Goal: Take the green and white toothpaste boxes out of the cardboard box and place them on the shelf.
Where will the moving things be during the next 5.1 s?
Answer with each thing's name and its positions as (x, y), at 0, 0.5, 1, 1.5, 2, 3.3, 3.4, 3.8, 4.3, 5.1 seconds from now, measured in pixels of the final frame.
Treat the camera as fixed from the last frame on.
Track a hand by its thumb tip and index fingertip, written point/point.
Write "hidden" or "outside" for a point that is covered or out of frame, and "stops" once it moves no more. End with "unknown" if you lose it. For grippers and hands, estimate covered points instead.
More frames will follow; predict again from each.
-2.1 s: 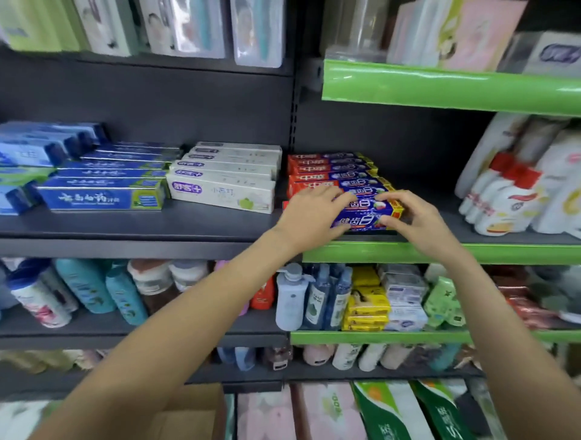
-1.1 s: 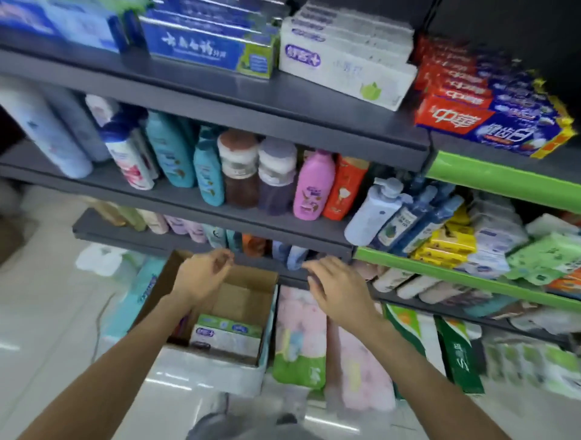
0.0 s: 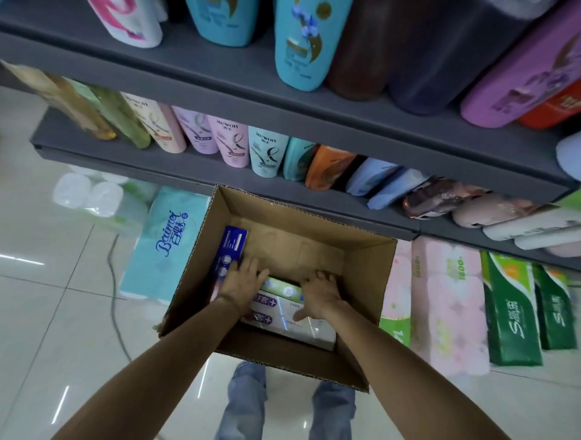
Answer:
green Crest toothpaste box: (283, 289) (303, 254) (302, 251) (303, 246) (391, 267) hidden hidden hidden hidden hidden
white toothpaste box: (286, 309) (300, 321) (294, 296) (289, 296) (266, 262) hidden hidden hidden hidden hidden
left hand: (254, 304)/(266, 262) (274, 319)/(292, 286) (273, 302)/(286, 265) (281, 292)/(284, 269) (273, 265)/(262, 236) unknown
right hand: (293, 319)/(300, 278) (303, 270)/(324, 249) (309, 262)/(325, 253) (311, 260)/(328, 249) (391, 281)/(390, 261) unknown

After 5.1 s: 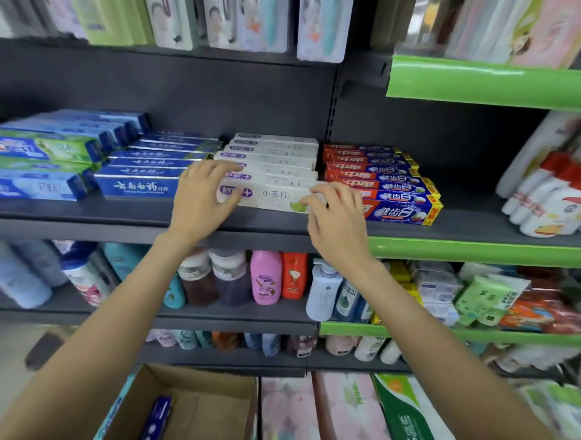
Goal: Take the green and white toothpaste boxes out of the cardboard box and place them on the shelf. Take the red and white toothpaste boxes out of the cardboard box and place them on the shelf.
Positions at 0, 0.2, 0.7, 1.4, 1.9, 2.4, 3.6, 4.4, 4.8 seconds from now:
white toothpaste box: outside outside outside (202, 414) (204, 408) (181, 402) (250, 193) (260, 200) (260, 200)
red and blue toothpaste box: (156, 420) (156, 420) (158, 415) (162, 407) (173, 419) (155, 405) (149, 251) (272, 252) (384, 216)
left hand: (241, 186)/(238, 170) (196, 228)/(204, 226) (148, 428)/(160, 397) (160, 435)/(161, 403) (176, 425)/(174, 395) (157, 375)/(171, 384) (161, 257)/(156, 210) (267, 266)/(279, 232) (342, 219)/(344, 190)
right hand: (320, 215)/(309, 202) (277, 270)/(269, 261) (206, 432)/(204, 413) (218, 421)/(218, 407) (207, 420)/(218, 406) (185, 397)/(193, 381) (258, 200)/(267, 174) (311, 228)/(310, 207) (432, 222)/(444, 201)

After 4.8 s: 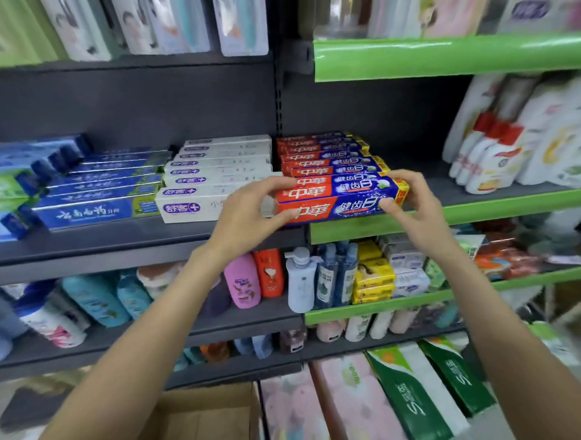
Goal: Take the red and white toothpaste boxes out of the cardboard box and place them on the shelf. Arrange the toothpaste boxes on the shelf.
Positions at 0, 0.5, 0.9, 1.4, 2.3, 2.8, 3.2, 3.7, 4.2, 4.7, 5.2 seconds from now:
white toothpaste box: (213, 208) (213, 208) (213, 208) (213, 208) (212, 199) (226, 198) stops
red and blue toothpaste box: (338, 200) (349, 202) (360, 197) (360, 197) (360, 197) (360, 197) (360, 197) (360, 197) (360, 197) (360, 197) (351, 203)
left hand: (297, 210)/(294, 181) (310, 202)/(302, 180) (239, 200)/(242, 200) (94, 211)/(91, 192) (195, 205)/(189, 162) (217, 204)/(200, 160) (217, 155)/(192, 141) (217, 156)/(197, 142) (227, 202)/(224, 164) (226, 202)/(224, 165) (329, 200)/(315, 172)
right hand: (381, 198)/(388, 176) (389, 190)/(390, 172) (316, 199)/(310, 196) (194, 211)/(202, 185) (231, 172)/(241, 149) (238, 158)/(249, 142) (236, 151)/(246, 138) (238, 153)/(249, 140) (262, 199)/(274, 167) (280, 183)/(284, 157) (373, 196)/(379, 152)

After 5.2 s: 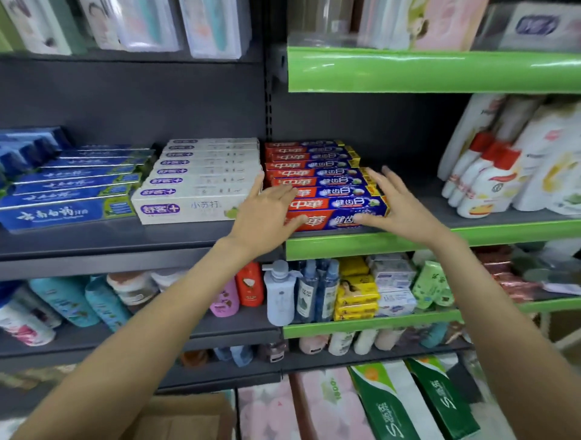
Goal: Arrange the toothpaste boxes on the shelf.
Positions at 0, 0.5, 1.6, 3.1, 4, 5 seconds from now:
red and blue toothpaste box: (331, 204) (334, 202) (326, 197) (329, 195) (323, 194) (322, 200)
left hand: (308, 216)/(296, 184) (335, 215)/(316, 172) (324, 212)/(319, 172) (334, 213)/(324, 172) (331, 210)/(320, 171) (59, 230)/(75, 223)
right hand: (353, 216)/(366, 168) (354, 166)/(350, 146) (330, 157)/(326, 150) (344, 210)/(352, 171) (339, 202)/(345, 163) (167, 230)/(164, 219)

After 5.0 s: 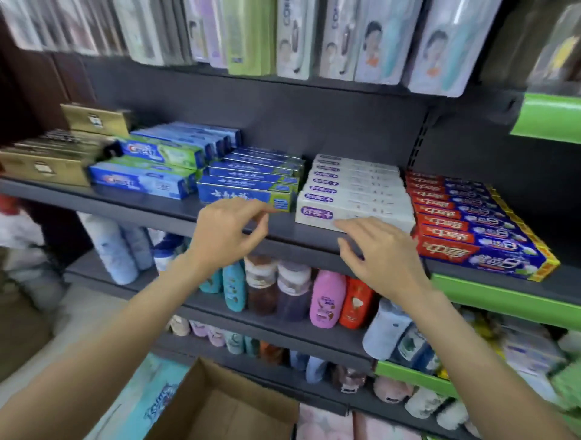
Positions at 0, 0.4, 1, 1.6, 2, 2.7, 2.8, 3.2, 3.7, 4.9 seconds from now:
left hand: (267, 212)/(272, 209) (218, 201)/(221, 159) (234, 188)/(238, 157) (244, 167)/(239, 152) (246, 169)/(242, 155) (258, 192)/(260, 161) (256, 177)/(255, 153) (261, 154)/(252, 151) (259, 158)/(254, 156) (245, 173)/(240, 159)
right hand: (344, 234)/(338, 223) (244, 202)/(265, 171) (254, 197)/(274, 165) (279, 160)/(297, 162) (271, 155)/(284, 146) (270, 159)/(286, 151) (272, 158)/(287, 151) (261, 168)/(278, 158) (258, 174)/(275, 164) (259, 181)/(276, 168)

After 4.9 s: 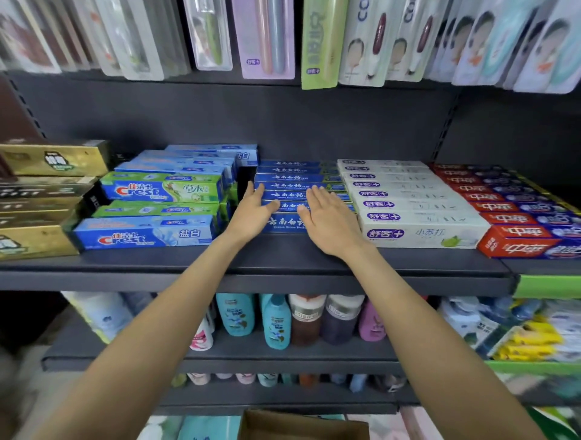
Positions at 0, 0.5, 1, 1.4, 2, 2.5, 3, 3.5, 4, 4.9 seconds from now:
green Crest toothpaste box: (163, 188) (163, 188) (163, 188) (166, 184) (173, 183) (173, 184) (176, 183) (172, 182) (180, 184) (191, 185)
stack of light blue Crest toothpaste boxes: (168, 200) (168, 200) (168, 200) (174, 196) (179, 193) (180, 194) (177, 193) (166, 194) (170, 194) (180, 193)
left hand: (278, 198)/(262, 180) (219, 217)/(222, 195) (155, 251)/(150, 181) (171, 239)/(178, 184) (180, 219)/(187, 195) (181, 219)/(186, 198) (184, 219)/(183, 195) (171, 196)/(149, 172) (146, 185)/(129, 174) (142, 162)/(159, 169)
right hand: (302, 206)/(311, 186) (282, 206)/(282, 183) (227, 175)/(238, 157) (233, 153)/(245, 152) (249, 158)/(254, 148) (255, 173)/(251, 154) (244, 158)/(237, 142) (196, 189)/(198, 165) (191, 218)/(194, 188) (192, 208)/(197, 172)

